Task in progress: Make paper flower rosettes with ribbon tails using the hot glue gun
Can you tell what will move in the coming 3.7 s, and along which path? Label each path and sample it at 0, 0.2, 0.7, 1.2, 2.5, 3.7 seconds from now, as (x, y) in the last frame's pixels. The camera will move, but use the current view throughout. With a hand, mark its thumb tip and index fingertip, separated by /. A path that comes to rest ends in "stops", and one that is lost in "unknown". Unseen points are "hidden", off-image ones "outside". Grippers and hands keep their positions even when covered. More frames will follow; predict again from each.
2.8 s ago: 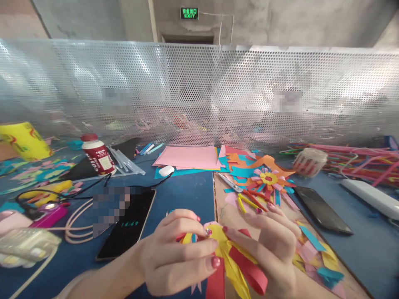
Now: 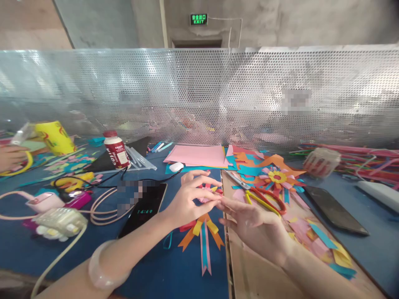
pink paper flower with red and yellow loops: (211, 192) (213, 194) (208, 196) (208, 196) (205, 198) (203, 201)
red paper loop: (188, 212) (188, 212) (188, 212) (188, 212) (189, 208) (190, 198)
left hand: (216, 200)/(222, 203) (215, 199)/(219, 203) (205, 207)/(207, 211) unknown
right hand: (250, 224)/(225, 204) (250, 223)/(224, 204) (263, 202)/(238, 188) (220, 207)/(220, 200) (223, 212)/(209, 205) (214, 212)/(211, 215)

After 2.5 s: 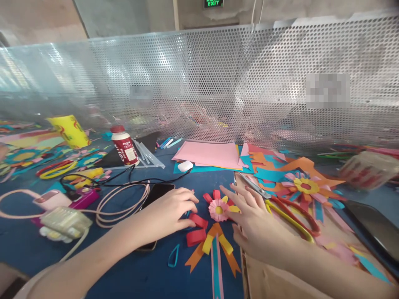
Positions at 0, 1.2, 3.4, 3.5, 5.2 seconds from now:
pink paper flower with red and yellow loops: (219, 210) (216, 214) (216, 240) stops
red paper loop: (198, 220) (200, 210) (192, 239) stops
yellow hot glue gun: (84, 177) (84, 177) (62, 133) (41, 105) (377, 145)
left hand: (194, 223)/(196, 218) (202, 215)/(201, 210) (66, 118)/(55, 118) (55, 113)/(25, 116) (157, 212)/(156, 220)
right hand: (239, 226)/(222, 216) (229, 227)/(224, 229) (245, 239)/(230, 235) (248, 231)/(235, 223) (313, 173)/(312, 173)

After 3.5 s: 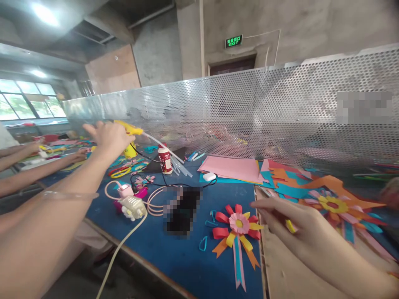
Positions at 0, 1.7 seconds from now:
yellow hot glue gun: (127, 130) (351, 160)
left hand: (141, 136)/(129, 137) (195, 202)/(193, 209)
right hand: (261, 213)/(252, 210) (307, 177)/(309, 178)

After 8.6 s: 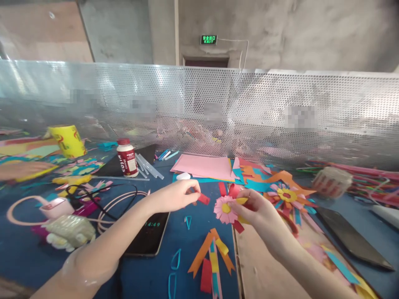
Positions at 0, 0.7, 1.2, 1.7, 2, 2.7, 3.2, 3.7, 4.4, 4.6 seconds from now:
pink paper flower with red and yellow loops: (226, 208) (223, 218) (221, 223) (221, 225) (220, 226) (223, 232) (227, 230) (238, 214) stops
red paper loop: (203, 199) (208, 207) (208, 210) (208, 213) (208, 214) (209, 218) (213, 216) (223, 193) stops
left hand: (201, 195)/(198, 199) (207, 204)/(204, 207) (206, 207)/(204, 209) (204, 210)/(203, 212) (205, 212)/(204, 214) (206, 217)/(208, 212) (213, 206)/(211, 201) (206, 179)/(205, 184) (226, 194)/(225, 200) (227, 195)/(225, 201)
right hand: (231, 200)/(237, 203) (228, 211)/(236, 215) (226, 214)/(233, 216) (227, 216)/(231, 217) (227, 217)/(231, 217) (228, 222)/(234, 220) (234, 221)/(240, 220) (248, 209)/(252, 208) stops

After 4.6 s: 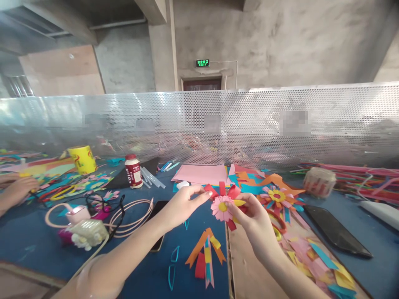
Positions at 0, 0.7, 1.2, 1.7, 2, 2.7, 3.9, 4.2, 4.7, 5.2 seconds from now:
pink paper flower with red and yellow loops: (223, 207) (222, 208) (221, 208) (222, 209) (221, 209) (222, 209) (218, 219) (217, 219) (218, 221) (218, 213)
red paper loop: (211, 192) (211, 192) (210, 193) (210, 194) (209, 195) (208, 196) (199, 234) (199, 229) (200, 222) (207, 200)
left hand: (211, 192)/(212, 198) (212, 195)/(213, 200) (212, 196)/(212, 203) (213, 198)/(212, 204) (217, 205)/(217, 201) (218, 206)/(216, 201) (204, 224)/(214, 227) (202, 223)/(211, 213) (205, 220)/(213, 199) (214, 210)/(213, 197)
right hand: (229, 202)/(235, 203) (229, 202)/(235, 203) (227, 202)/(234, 203) (228, 203)/(233, 204) (228, 203)/(233, 203) (229, 207)/(239, 196) (238, 223)/(227, 229) (236, 224)/(227, 230) (232, 223)/(226, 223) (222, 206)/(224, 214)

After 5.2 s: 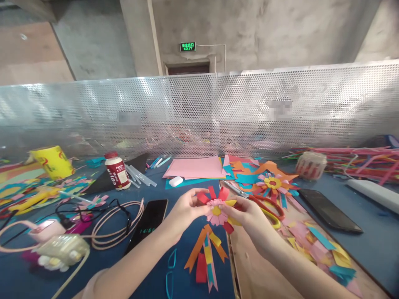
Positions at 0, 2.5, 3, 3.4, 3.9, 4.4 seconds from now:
pink paper flower with red and yellow loops: (217, 211) (218, 226) (214, 214) (213, 210) (211, 221) (208, 225)
red paper loop: (203, 198) (198, 220) (201, 199) (201, 197) (197, 215) (194, 220)
red paper loop: (201, 269) (201, 269) (201, 269) (201, 269) (201, 269) (199, 260)
left hand: (213, 207)/(210, 193) (213, 224)/(210, 228) (210, 205)/(210, 213) (206, 201)/(201, 213) (202, 237)/(193, 241) (193, 270)/(190, 270)

